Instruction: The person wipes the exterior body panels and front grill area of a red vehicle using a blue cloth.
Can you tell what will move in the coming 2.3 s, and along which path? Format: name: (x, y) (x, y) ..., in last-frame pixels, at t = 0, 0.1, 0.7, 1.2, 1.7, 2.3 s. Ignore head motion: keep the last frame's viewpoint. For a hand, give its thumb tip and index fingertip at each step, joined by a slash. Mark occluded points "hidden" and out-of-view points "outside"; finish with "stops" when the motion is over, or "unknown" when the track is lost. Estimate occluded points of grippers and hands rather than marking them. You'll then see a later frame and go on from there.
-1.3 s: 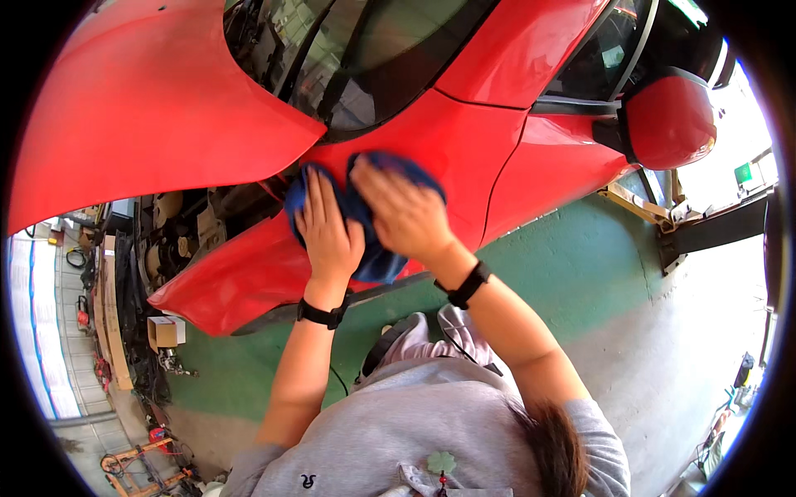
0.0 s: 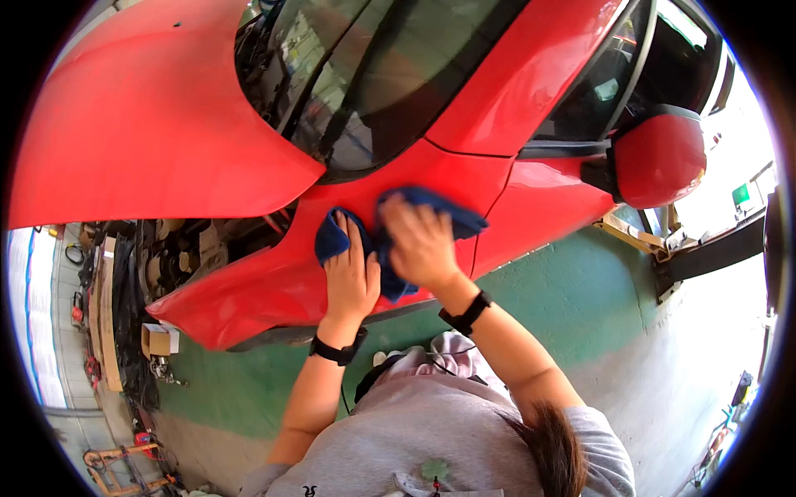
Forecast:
blue cloth: (388, 239) (385, 243) (409, 270) (382, 289) (350, 301) (362, 313)
left hand: (372, 255)/(347, 219) (373, 244)/(352, 204) (399, 290)/(384, 263) (371, 314)/(346, 294) (335, 328)/(317, 306) (334, 331)/(320, 309)
right hand: (400, 242)/(391, 200) (388, 249)/(369, 210) (425, 273)/(408, 251) (396, 291)/(377, 268) (363, 317)/(339, 299) (387, 315)/(369, 295)

